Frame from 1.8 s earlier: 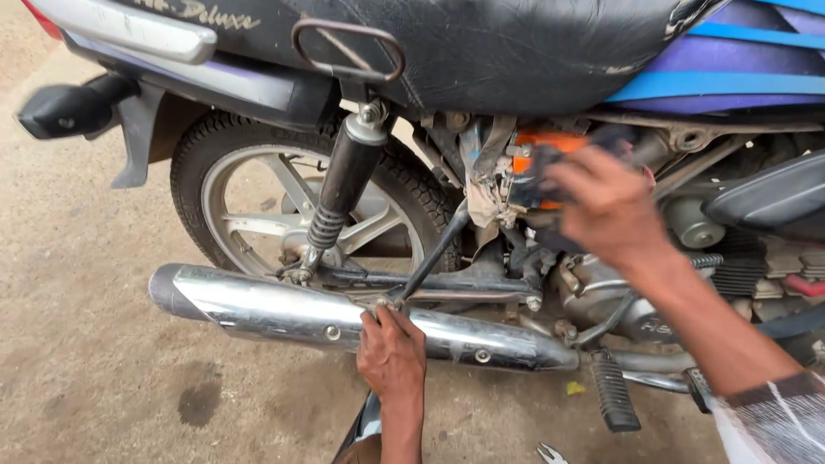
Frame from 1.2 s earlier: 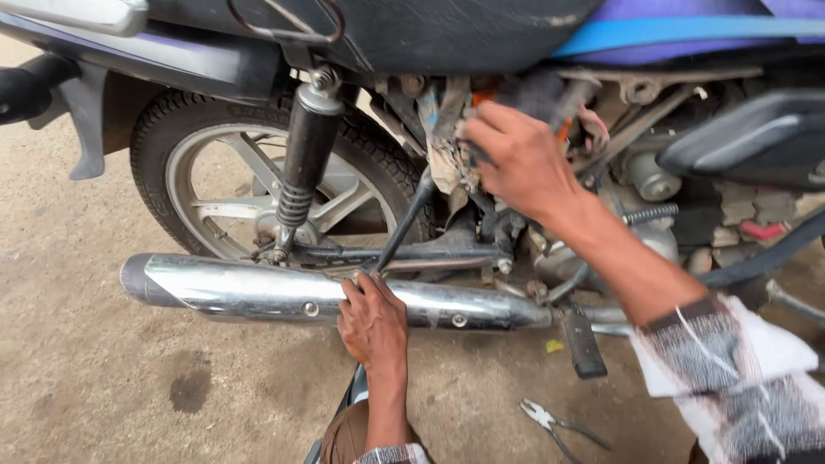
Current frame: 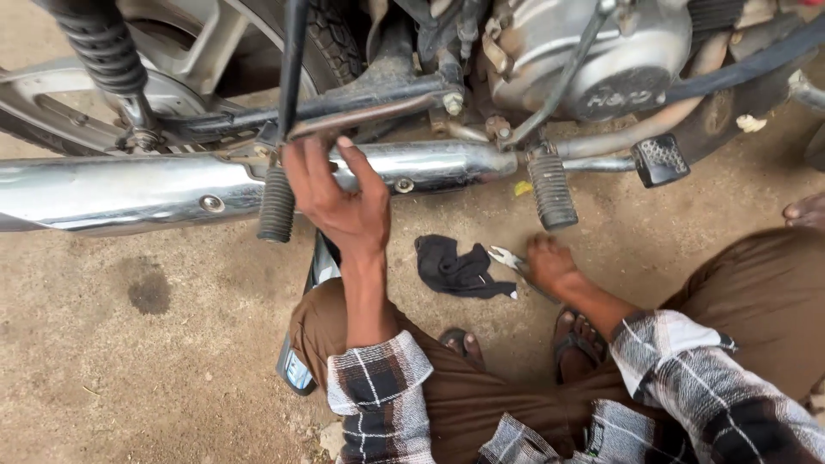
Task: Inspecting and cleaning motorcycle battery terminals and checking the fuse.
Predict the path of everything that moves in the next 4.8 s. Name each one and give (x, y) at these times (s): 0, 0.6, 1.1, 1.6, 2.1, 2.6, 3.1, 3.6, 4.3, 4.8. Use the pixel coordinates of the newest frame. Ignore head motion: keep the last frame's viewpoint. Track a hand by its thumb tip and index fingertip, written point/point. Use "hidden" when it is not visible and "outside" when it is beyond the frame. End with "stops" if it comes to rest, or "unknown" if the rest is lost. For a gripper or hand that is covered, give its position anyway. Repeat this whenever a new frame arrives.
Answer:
metal pliers with dark handles: (520, 266) (520, 269) outside outside outside outside outside outside outside outside
left hand: (340, 143)/(338, 135) (386, 119)/(370, 103) outside outside outside outside outside outside outside outside
right hand: (522, 274)/(535, 240) (522, 271)/(530, 262) outside outside outside outside outside outside outside outside

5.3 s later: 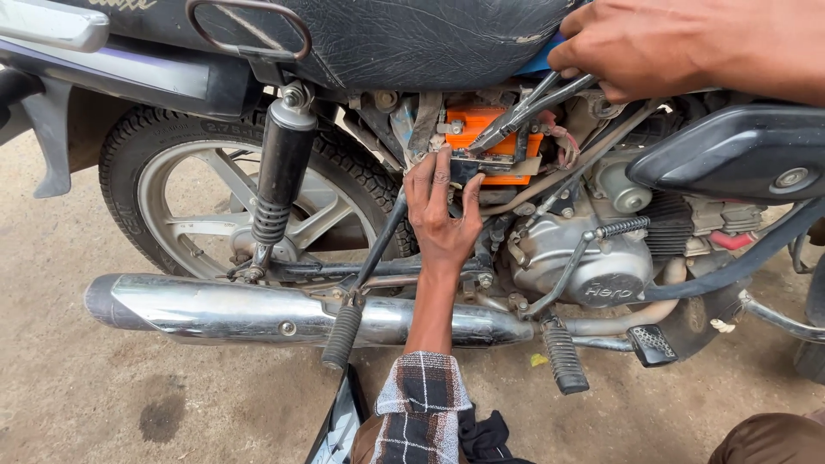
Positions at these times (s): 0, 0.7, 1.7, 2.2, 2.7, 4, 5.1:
dark cloth rag with red trim: (487, 441) (487, 441) (487, 441) (487, 441) (487, 441) (730, 308) (700, 341)
metal pliers with dark handles: (526, 112) (681, 214) (634, 416) (682, 447) outside stops
small red blade fuse: hidden (541, 192) (607, 270) (587, 275) (571, 279) (675, 325) (726, 347)
left hand: (477, 179)/(447, 145) (480, 190)/(476, 168) (603, 295)/(602, 279) (645, 351)/(645, 345) (571, 290)/(564, 267) (651, 328)/(646, 313) (680, 355)/(689, 321)
right hand: (601, 83)/(561, 54) (739, 224)/(708, 191) (573, 418)/(537, 421) unknown

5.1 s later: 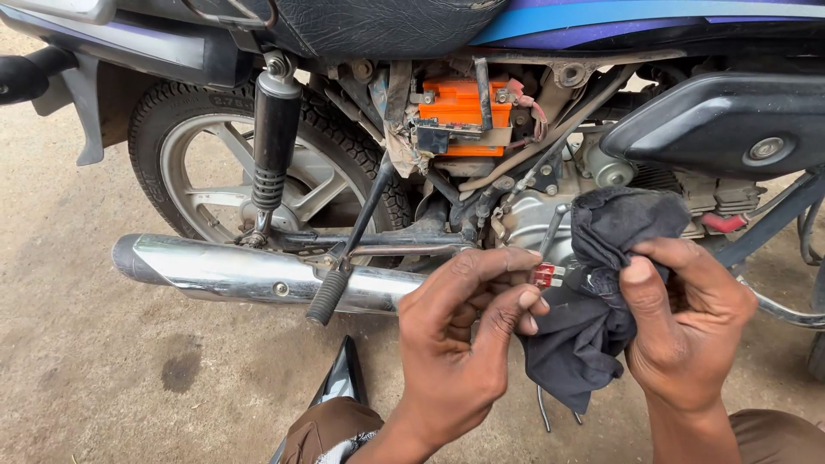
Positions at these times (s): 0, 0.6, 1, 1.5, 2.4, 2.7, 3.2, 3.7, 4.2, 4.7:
dark cloth rag with red trim: (596, 296) (615, 295) (543, 292) (500, 403) (497, 419) stops
metal pliers with dark handles: (552, 410) (552, 410) (552, 410) (552, 410) (555, 381) (554, 390) (533, 403) (742, 190) (476, 93) (468, 102)
small red blade fuse: (548, 275) (547, 286) (487, 298) (464, 303) (406, 384) stops
left hand: (527, 288)/(534, 258) (525, 304)/(538, 278) (521, 296)/(538, 269) (462, 315)/(469, 304) (477, 224)/(476, 225) (461, 131)/(460, 121) (460, 137)/(461, 129) (473, 163)/(465, 135) (460, 157)/(436, 117) (462, 165)/(442, 125)
right hand: (631, 262)/(629, 260) (656, 295)/(659, 295) (557, 287)/(562, 270) (488, 328)/(492, 339) (562, 413)/(576, 388) (577, 407)/(579, 398) (540, 403)/(544, 423) (717, 271)/(666, 260) (557, 135)/(544, 112) (545, 129)/(521, 107)

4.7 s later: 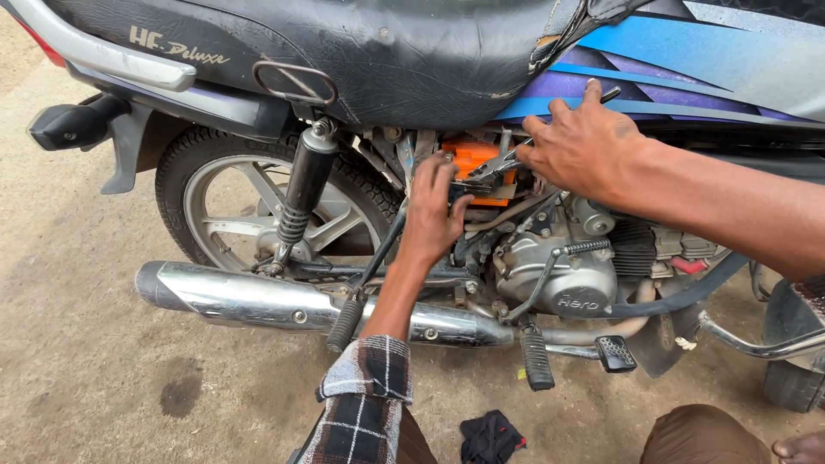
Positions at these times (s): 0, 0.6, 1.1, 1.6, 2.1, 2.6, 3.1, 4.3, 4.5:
dark cloth rag with red trim: (490, 438) (490, 438) (490, 438) (490, 438) (490, 438) (490, 438) (490, 438) (551, 274) (540, 333)
metal pliers with dark handles: (512, 160) (510, 162) (506, 158) (509, 156) (556, 110) (536, 308) (520, 394) (557, 391) (557, 391)
small red blade fuse: hidden hidden hidden hidden (504, 137) (485, 282) (453, 314) (514, 312) (527, 312)
left hand: (471, 198)/(456, 163) (464, 210)/(455, 172) (480, 200)/(455, 174) (470, 194)/(466, 173) (473, 192)/(471, 168) (497, 308)/(489, 271) (460, 325)/(460, 308) (532, 317)/(535, 299) (532, 324)/(531, 309)
right hand: (547, 171)/(526, 150) (546, 168)/(532, 152) (552, 148)/(529, 139) (560, 139)/(532, 130) (610, 109)/(595, 95) (550, 343)/(555, 348) (519, 404)/(521, 406) (544, 329)/(544, 303) (545, 315)/(543, 295)

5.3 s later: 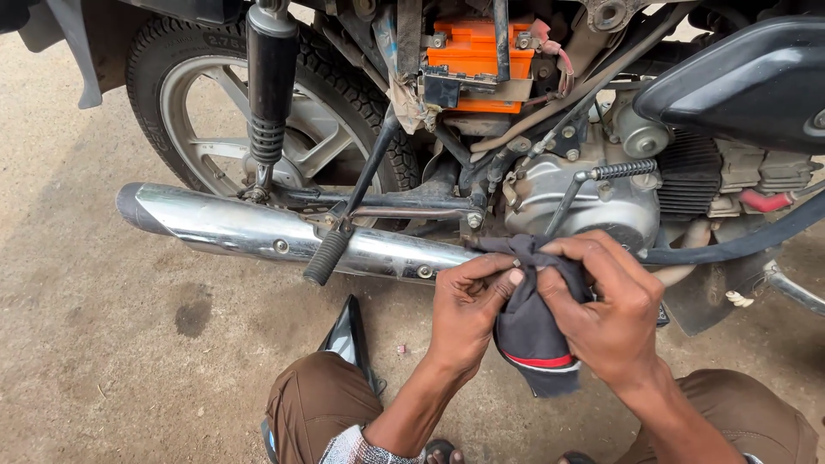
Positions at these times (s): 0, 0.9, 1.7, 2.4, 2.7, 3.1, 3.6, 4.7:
dark cloth rag with red trim: (536, 316) (566, 281) (519, 324) (556, 296) (557, 296) (544, 305) (562, 292) (553, 299)
small red blade fuse: (518, 263) (537, 271) (508, 261) (527, 262) (534, 280) (532, 275) (530, 269) (532, 277)
left hand: (522, 277)/(526, 266) (531, 276)/(544, 268) (509, 264)/(522, 258) (521, 268)/(522, 244) (528, 286)/(519, 258) (529, 286)/(508, 274) (523, 279)/(525, 263) (527, 284)/(510, 272)
right hand: (547, 263)/(554, 245) (578, 251)/(583, 233) (533, 293)/(518, 255) (565, 276)/(566, 251) (553, 271)/(553, 254) (556, 283)/(545, 264) (573, 279)/(571, 260) (558, 277)/(557, 255)

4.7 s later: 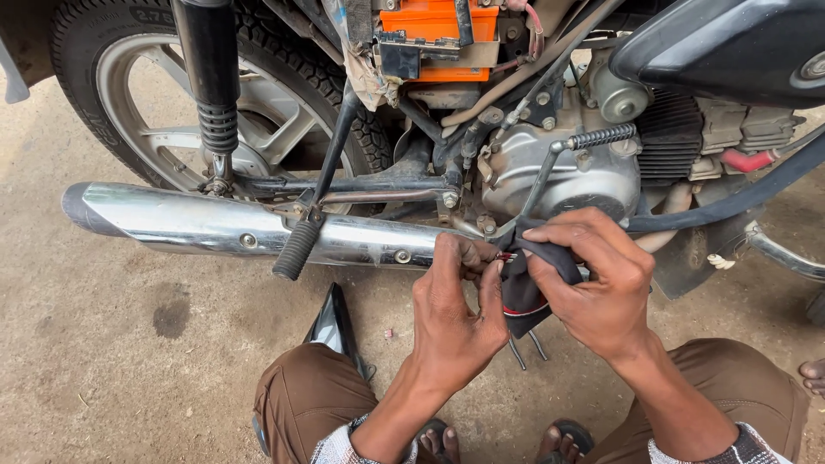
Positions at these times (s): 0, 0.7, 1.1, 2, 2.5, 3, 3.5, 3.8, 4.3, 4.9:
dark cloth rag with red trim: (528, 277) (517, 268) (530, 260) (516, 275) (542, 254) (577, 327) (518, 333) (488, 336) (469, 329) (469, 329)
small red blade fuse: (504, 256) (497, 252) (494, 250) (497, 244) (514, 266) hidden hidden hidden hidden (417, 28)
left hand: (500, 264)/(480, 254) (495, 259)/(473, 250) (484, 251)/(491, 234) (490, 254)/(492, 234) (500, 279)/(506, 257) (536, 403)/(540, 395) (511, 420)/(533, 407) (514, 378)/(527, 371) (423, 189)/(411, 155) (395, 166)/(400, 162)
right hand: (532, 254)/(529, 231) (524, 263)/(511, 248) (562, 243)/(556, 223) (559, 265)/(524, 256) (586, 224)/(572, 209) (612, 236)/(598, 268) (479, 371)/(457, 344) (494, 334)/(479, 306) (457, 116)/(438, 110) (434, 22)/(418, 11)

